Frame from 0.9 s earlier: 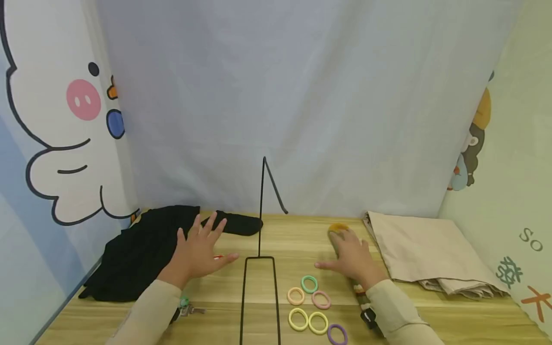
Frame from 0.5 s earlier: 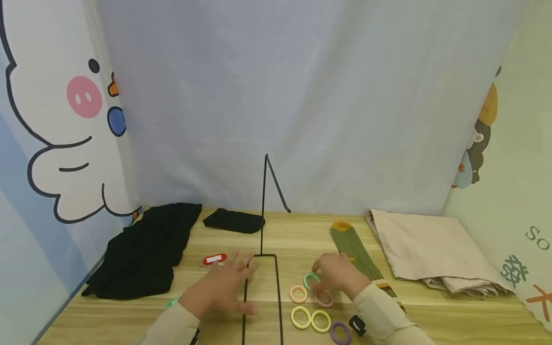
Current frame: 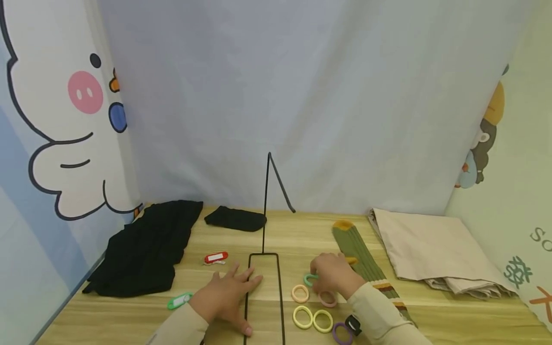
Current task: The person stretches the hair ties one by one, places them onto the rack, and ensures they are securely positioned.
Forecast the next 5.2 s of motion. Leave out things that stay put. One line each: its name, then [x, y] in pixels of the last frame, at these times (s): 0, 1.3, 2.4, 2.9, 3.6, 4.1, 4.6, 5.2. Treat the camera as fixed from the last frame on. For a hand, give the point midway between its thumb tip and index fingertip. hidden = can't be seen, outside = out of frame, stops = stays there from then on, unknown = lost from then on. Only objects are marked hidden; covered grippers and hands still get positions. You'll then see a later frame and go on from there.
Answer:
mint green hair tie: [310, 280] [306, 256] [276, 183] stops
pink hair tie: [328, 298] [328, 298] [328, 298] [328, 298] [328, 298] [326, 297] [316, 277] [301, 246]
right hand: [308, 277] [303, 251] [290, 199] [310, 235] [326, 286] [323, 289] [311, 270] [298, 240]

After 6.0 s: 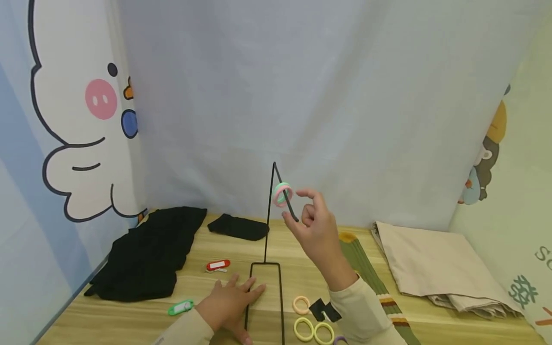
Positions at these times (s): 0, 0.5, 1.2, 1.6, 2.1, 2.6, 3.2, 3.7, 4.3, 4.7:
peach hair tie: [301, 305] [301, 305] [301, 305] [301, 302] [299, 300] [292, 286] [310, 246] [291, 203] [282, 194] [282, 194]
right hand: [286, 202] [286, 246] [296, 292] [296, 297] [296, 297] [287, 282] [307, 244] [289, 202] [291, 211] [294, 234]

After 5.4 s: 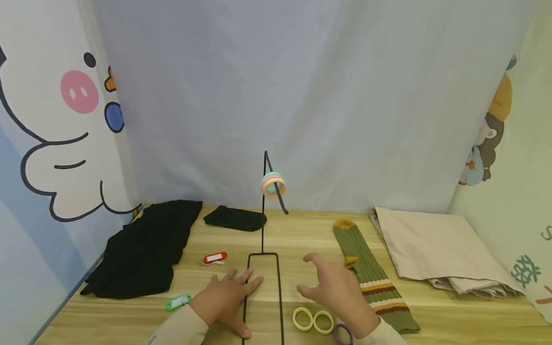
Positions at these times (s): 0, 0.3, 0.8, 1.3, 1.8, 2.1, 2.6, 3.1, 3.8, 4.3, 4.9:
yellow hair tie: [303, 319] [303, 319] [302, 317] [301, 318] [291, 306] [284, 294] [289, 249] [280, 194] [276, 190] stops
right hand: [294, 269] [296, 298] [298, 313] [300, 314] [288, 300] [283, 289] [291, 244] [281, 198] [286, 223] [293, 244] [304, 269]

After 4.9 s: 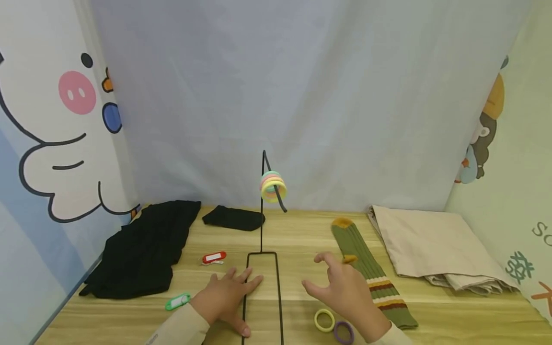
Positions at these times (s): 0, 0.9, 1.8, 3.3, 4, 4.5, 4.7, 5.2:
yellow hair tie: [324, 320] [323, 318] [306, 303] [291, 231] [277, 198] stops
right hand: [303, 268] [320, 314] [303, 298] [290, 227] [285, 216] [287, 245] [292, 255] [303, 286]

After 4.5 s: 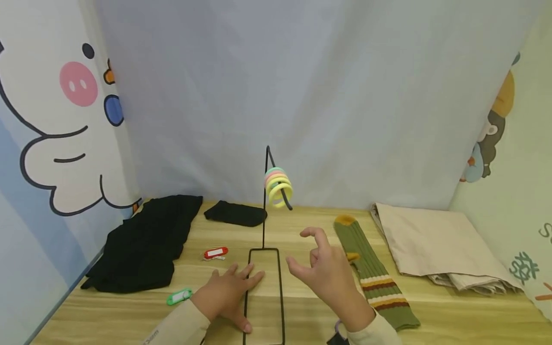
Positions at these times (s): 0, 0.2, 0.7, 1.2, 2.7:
purple hair tie: [343, 331] [343, 331] [343, 331] [343, 331] [303, 299]
right hand: [290, 243] [295, 253] [305, 284] [331, 312] [299, 293]

